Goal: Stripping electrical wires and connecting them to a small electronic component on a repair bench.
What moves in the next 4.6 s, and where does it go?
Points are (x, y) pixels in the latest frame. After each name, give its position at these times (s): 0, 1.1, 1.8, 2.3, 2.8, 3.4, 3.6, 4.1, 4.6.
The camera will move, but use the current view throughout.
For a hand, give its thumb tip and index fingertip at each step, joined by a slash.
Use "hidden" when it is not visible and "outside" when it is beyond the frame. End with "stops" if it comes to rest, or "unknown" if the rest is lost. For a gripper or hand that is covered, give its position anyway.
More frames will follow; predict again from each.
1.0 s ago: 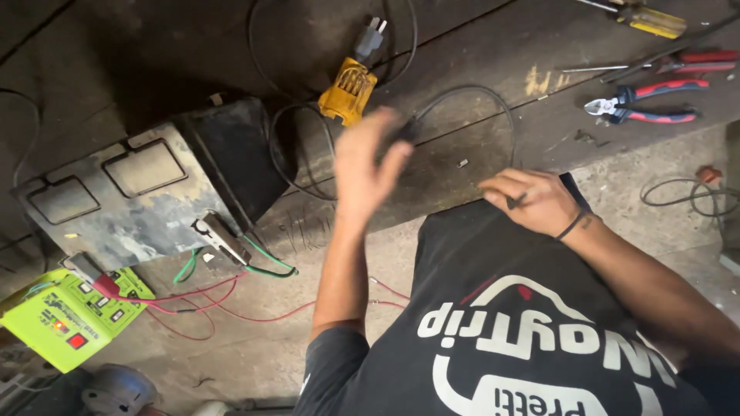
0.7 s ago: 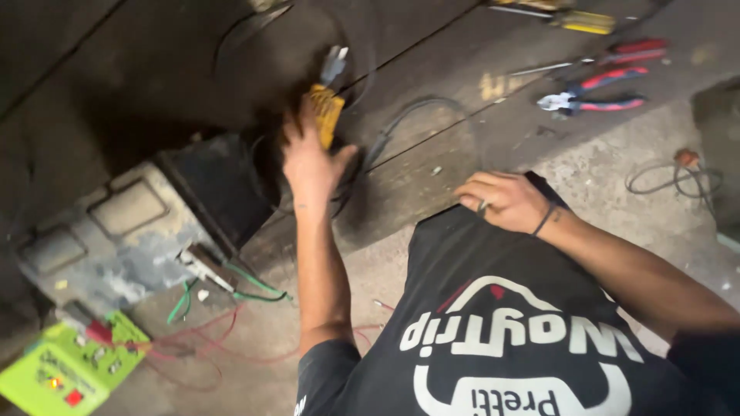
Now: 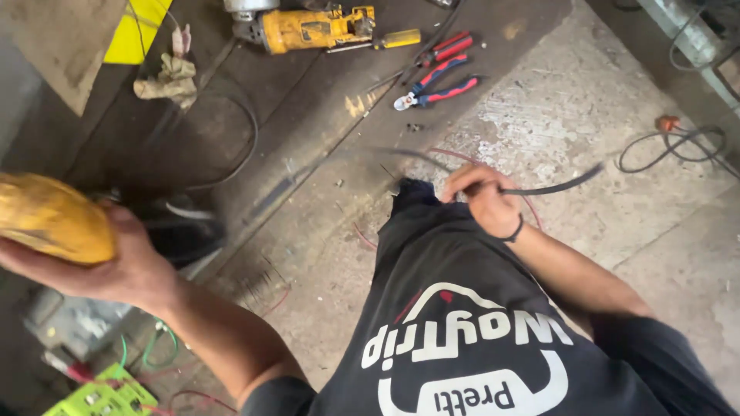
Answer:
yellow plastic tool housing: (52, 220) (187, 167) (191, 185) (286, 209) outside outside outside outside outside
black power cord with grey plug: (330, 157) (335, 191) (299, 205) (262, 198) (256, 266) (317, 360) (296, 379) outside (220, 404)
left hand: (103, 213)/outside (216, 177)/(158, 160) (227, 192)/(171, 177) (307, 211)/(263, 201) outside outside outside outside outside
right hand: (488, 184)/(452, 193) (470, 196)/(457, 188) (445, 97)/(423, 123) (383, 148)/(395, 172) (412, 203)/(406, 221) (334, 368)/(344, 374) (318, 359)/(326, 360) (263, 389)/(270, 388) outside

